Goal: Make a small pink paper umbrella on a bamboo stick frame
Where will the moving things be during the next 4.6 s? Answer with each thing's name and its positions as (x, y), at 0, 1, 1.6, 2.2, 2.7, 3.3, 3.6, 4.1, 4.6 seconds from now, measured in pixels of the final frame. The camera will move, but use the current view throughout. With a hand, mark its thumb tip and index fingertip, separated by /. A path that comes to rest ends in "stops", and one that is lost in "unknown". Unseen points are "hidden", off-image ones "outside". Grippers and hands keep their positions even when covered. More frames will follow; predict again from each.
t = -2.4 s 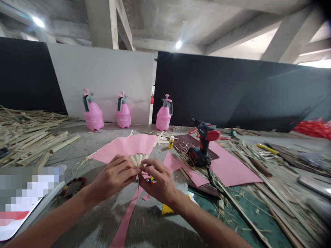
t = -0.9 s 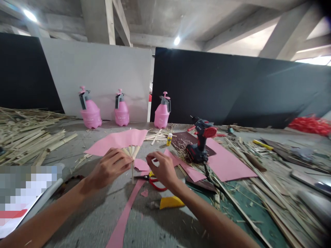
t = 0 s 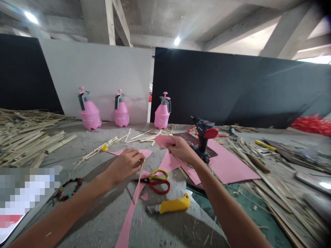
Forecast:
rounded pink paper piece: (163, 141) (153, 155) (153, 157) (153, 160) (153, 162) (153, 157) (153, 159) (154, 159) (156, 157)
left hand: (141, 163)/(143, 163) (146, 146)/(148, 146) (144, 150)/(145, 150) (144, 150)/(146, 149) (143, 150)/(143, 150) (146, 153)/(145, 151) (144, 150)/(145, 147) (144, 150)/(145, 149) (144, 155)/(145, 156)
right hand: (165, 144)/(165, 146) (151, 142)/(147, 146) (150, 148)/(146, 153) (147, 144)/(147, 151) (147, 147)/(144, 153) (148, 143)/(147, 153) (146, 144)/(145, 151) (146, 144)/(147, 148) (149, 140)/(150, 146)

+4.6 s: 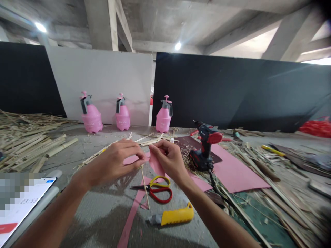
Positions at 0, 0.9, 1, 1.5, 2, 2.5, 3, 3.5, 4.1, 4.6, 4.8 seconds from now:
rounded pink paper piece: (156, 163) (156, 185) stops
left hand: (144, 162)/(145, 162) (147, 150)/(145, 150) (146, 152)/(146, 146) (144, 159)/(148, 155) (144, 157)/(147, 155) (143, 156)/(149, 151) (143, 158)/(147, 154) stops
right hand: (150, 146)/(151, 152) (148, 151)/(149, 151) (148, 153)/(149, 153) (147, 156)/(150, 154) (148, 157)/(147, 153) stops

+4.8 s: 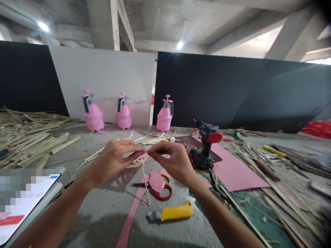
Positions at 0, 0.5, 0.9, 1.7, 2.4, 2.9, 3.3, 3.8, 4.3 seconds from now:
left hand: (143, 154)/(148, 153) (144, 158)/(149, 156) (143, 161)/(146, 160) (144, 160)/(145, 158) (143, 159)/(144, 159) (143, 159)/(146, 161) (144, 157)/(147, 158) stops
right hand: (151, 153)/(149, 154) (148, 155)/(151, 154) (147, 155)/(149, 156) (148, 156)/(148, 155) (149, 158)/(145, 162) (151, 159)/(146, 161) (152, 158)/(147, 161) (153, 157)/(148, 159) (151, 154)/(159, 158)

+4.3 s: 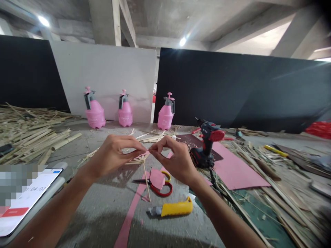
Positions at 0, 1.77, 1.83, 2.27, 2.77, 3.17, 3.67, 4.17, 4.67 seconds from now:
right hand: (153, 151)/(161, 155) (150, 154)/(158, 156) (150, 154)/(158, 155) (149, 154)/(157, 156) (154, 148)/(162, 151) (153, 148)/(161, 153) (154, 150)/(157, 156) (152, 150)/(148, 151) (149, 155)/(144, 156)

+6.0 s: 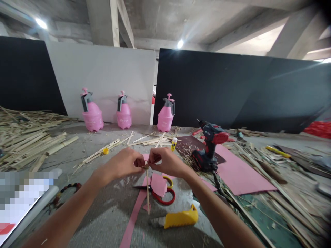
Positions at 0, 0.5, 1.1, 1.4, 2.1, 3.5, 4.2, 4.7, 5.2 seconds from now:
left hand: (142, 169)/(144, 170) (142, 169)/(146, 170) (144, 168)/(147, 168) (145, 168)/(148, 168) (147, 162)/(149, 160) (145, 157)/(147, 158) (147, 156)/(146, 160) (146, 161)/(150, 160) (147, 158)/(149, 154)
right hand: (152, 165)/(152, 165) (154, 166)/(151, 166) (155, 166)/(148, 167) (152, 165)/(148, 166) (150, 160)/(149, 159) (149, 157)/(147, 163) (155, 160)/(146, 157) (150, 162)/(150, 167) (153, 159)/(146, 161)

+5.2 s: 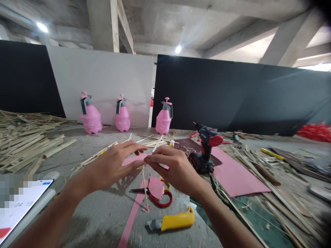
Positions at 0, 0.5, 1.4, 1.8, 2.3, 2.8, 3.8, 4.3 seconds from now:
left hand: (145, 159)/(147, 156) (146, 156)/(147, 173) (143, 163)/(143, 164) (143, 163)/(137, 165) (145, 154)/(147, 151) (146, 157)/(149, 158) (142, 155)/(135, 162) (138, 151)/(144, 149)
right hand: (150, 160)/(144, 163) (155, 159)/(144, 160) (148, 162)/(144, 167) (146, 163)/(144, 166) (154, 160)/(147, 161) (152, 159)/(147, 156) (146, 159)/(147, 164) (146, 159)/(143, 162)

